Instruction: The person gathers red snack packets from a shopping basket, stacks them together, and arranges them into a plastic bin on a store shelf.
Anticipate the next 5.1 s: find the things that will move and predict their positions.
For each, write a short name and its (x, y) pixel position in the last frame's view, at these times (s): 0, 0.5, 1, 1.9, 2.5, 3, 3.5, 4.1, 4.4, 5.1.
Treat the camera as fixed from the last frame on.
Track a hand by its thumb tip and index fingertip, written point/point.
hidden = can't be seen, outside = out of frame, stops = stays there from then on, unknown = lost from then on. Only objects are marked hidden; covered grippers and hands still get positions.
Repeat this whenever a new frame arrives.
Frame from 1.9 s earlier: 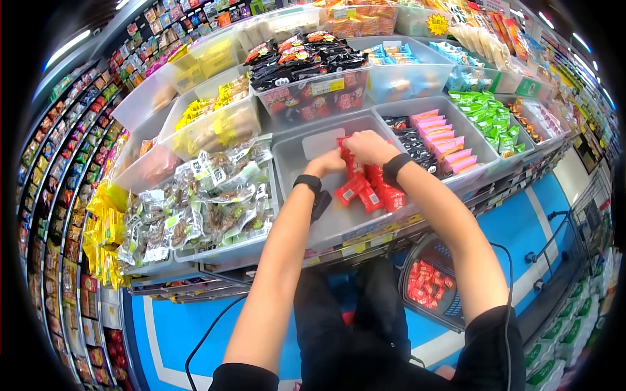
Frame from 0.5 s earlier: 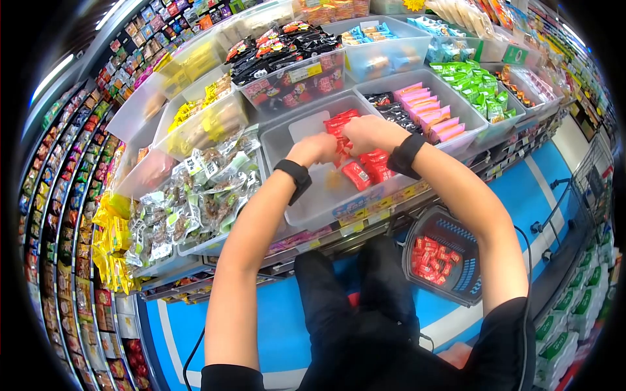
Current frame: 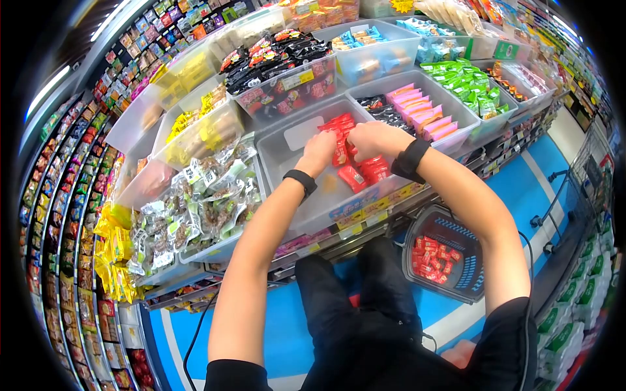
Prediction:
red snack packet: (351, 178) (359, 183) (344, 159) (349, 158) (346, 160) hidden hidden hidden hidden hidden
red snack packet: hidden hidden hidden hidden (372, 121) (354, 130) (328, 156) (310, 167) (314, 166) (309, 169)
left hand: (332, 143)/(326, 138) (345, 184)/(360, 173) (334, 164)/(346, 146) (349, 157)/(336, 161) (347, 155)/(335, 148) (374, 141)/(360, 108) (349, 157)/(334, 133) (347, 175)/(334, 148) (350, 180)/(333, 147) (328, 159)/(323, 148)
right hand: (361, 156)/(364, 145) (360, 147)/(363, 136) (351, 140)/(358, 129) (355, 119)/(359, 112) (365, 98)/(361, 96) (362, 103)/(364, 96) (359, 140)/(365, 130) (358, 158)/(364, 141) (362, 155)/(363, 143) (348, 161)/(348, 140)

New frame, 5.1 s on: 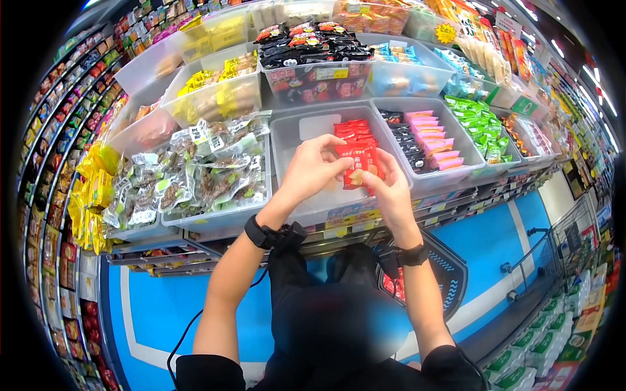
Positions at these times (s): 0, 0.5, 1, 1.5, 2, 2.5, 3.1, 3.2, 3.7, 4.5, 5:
red snack packet: (359, 166) (365, 163) (358, 170) (360, 167) (359, 170) (362, 170) (370, 171) (372, 171) hidden hidden hidden
left hand: (351, 160)/(347, 147) (354, 166)/(358, 144) (354, 169)/(354, 154) (351, 184)/(332, 176) (356, 172)/(341, 167) (348, 107)/(357, 123) (361, 176)/(348, 178) (365, 175)/(350, 177) (406, 195)/(388, 202) (416, 260)/(416, 263) (418, 258)/(417, 261)
right hand: (370, 167)/(372, 146) (358, 171)/(364, 151) (385, 167)/(382, 167) (385, 167)/(383, 168) (386, 171)/(384, 172) (389, 173)/(387, 173) (393, 172)/(389, 174) (393, 172)/(389, 174) (425, 264)/(421, 266) (388, 280)/(397, 264) (381, 275)/(389, 270)

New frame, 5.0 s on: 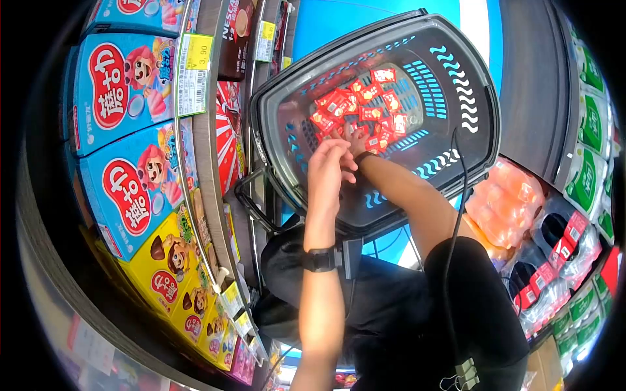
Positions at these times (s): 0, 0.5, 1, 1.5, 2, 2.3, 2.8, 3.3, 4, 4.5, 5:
bunch of red snack packets: (344, 134) (346, 131) (349, 135) (367, 136) (368, 171) (373, 198) (363, 288) (326, 361) (315, 375) (315, 377) (315, 380)
left hand: (342, 142)/(350, 144) (339, 147)/(345, 147) (334, 146)/(340, 145) (359, 135)/(328, 118) (357, 163)/(349, 142) (365, 197)/(351, 175) (332, 282)/(323, 246) (286, 378)/(277, 355) (283, 380)/(280, 364) (279, 385)/(283, 378) outside
right hand: (338, 149)/(335, 129) (338, 152)/(333, 125) (339, 143)/(340, 126) (376, 122)/(366, 97) (371, 178)/(382, 119) (398, 176)/(384, 137) (357, 303)/(352, 242) (329, 362)/(300, 327) (318, 383)/(296, 355) (315, 374)/(297, 349) (333, 367)/(314, 342)

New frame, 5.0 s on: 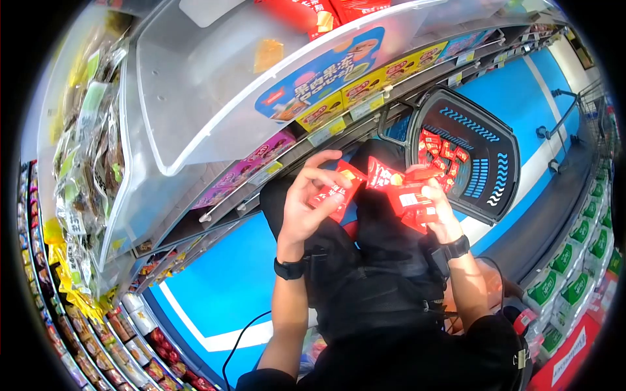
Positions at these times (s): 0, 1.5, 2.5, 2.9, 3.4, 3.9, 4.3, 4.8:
bunch of red snack packets: (391, 194) (382, 200) (376, 191) (385, 190) (388, 193) (381, 208) (377, 205) (377, 188)
left hand: (342, 195)/(332, 181) (349, 171)/(347, 141) (357, 177)/(348, 159) (355, 185)/(358, 162) (358, 186)/(349, 158) (363, 181)/(361, 165) (357, 184)/(346, 155) (348, 178)/(339, 155)
right hand: (425, 185)/(410, 168) (387, 194)/(373, 183) (402, 182)/(377, 175) (418, 182)/(391, 170) (411, 180)/(394, 174) (386, 204)/(382, 198) (388, 198)/(384, 190) (400, 168)/(386, 170)

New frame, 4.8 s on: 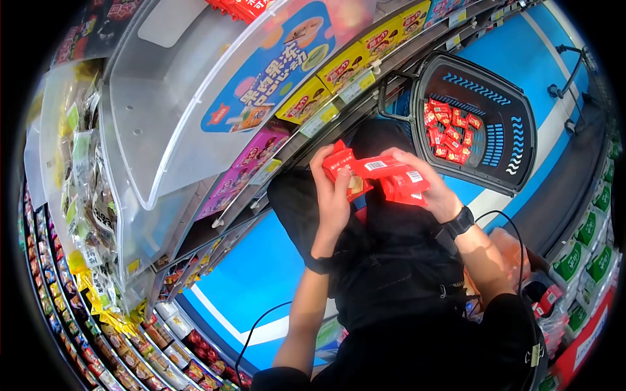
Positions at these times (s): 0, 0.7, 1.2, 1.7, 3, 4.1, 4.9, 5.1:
bunch of red snack packets: (376, 175) (373, 178) (370, 185) (365, 190) (370, 180) (355, 187) (386, 172) (391, 170)
left hand: (344, 167)/(331, 145) (345, 168)/(343, 152) (356, 171)/(342, 155) (342, 167)/(322, 146) (349, 172)/(334, 152) (371, 194)/(319, 152) (402, 186)/(358, 136) (406, 184)/(376, 141)
right hand: (397, 149)/(383, 154) (396, 158)/(383, 158) (382, 183)/(383, 190) (382, 184)/(372, 178) (386, 177)/(373, 178) (371, 209)/(367, 165) (413, 193)/(410, 150) (420, 177)/(417, 159)

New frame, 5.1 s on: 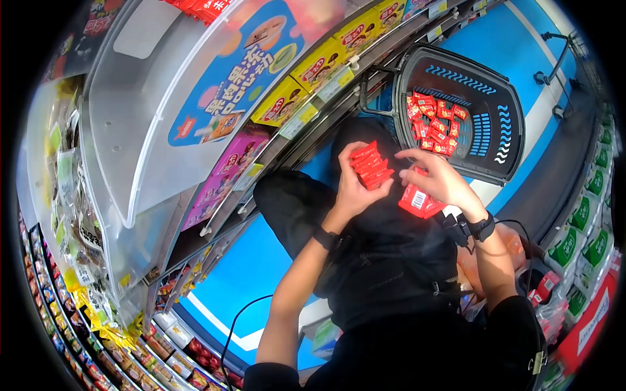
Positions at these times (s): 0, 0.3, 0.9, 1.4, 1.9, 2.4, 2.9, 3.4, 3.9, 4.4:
bunch of red snack packets: (374, 168) (374, 167) (362, 170) (354, 177) (342, 182) (334, 175) (351, 171) (345, 173) (360, 185) (365, 180)
left hand: (391, 181)/(357, 139) (385, 172)/(346, 135) (348, 153)/(314, 134) (322, 161)/(301, 150) (326, 191)/(299, 156) (313, 164)/(301, 145) (330, 159)/(312, 145) (321, 159)/(318, 142) (342, 167)/(339, 143) (360, 185)/(340, 137)
right hand: (404, 173)/(401, 155) (410, 155)/(401, 158) (399, 172)/(377, 156) (378, 178)/(361, 187) (359, 191)/(355, 211) (377, 207)/(365, 195) (387, 181)/(389, 165) (377, 191)/(373, 174) (376, 193)/(372, 156) (372, 191)/(376, 133)

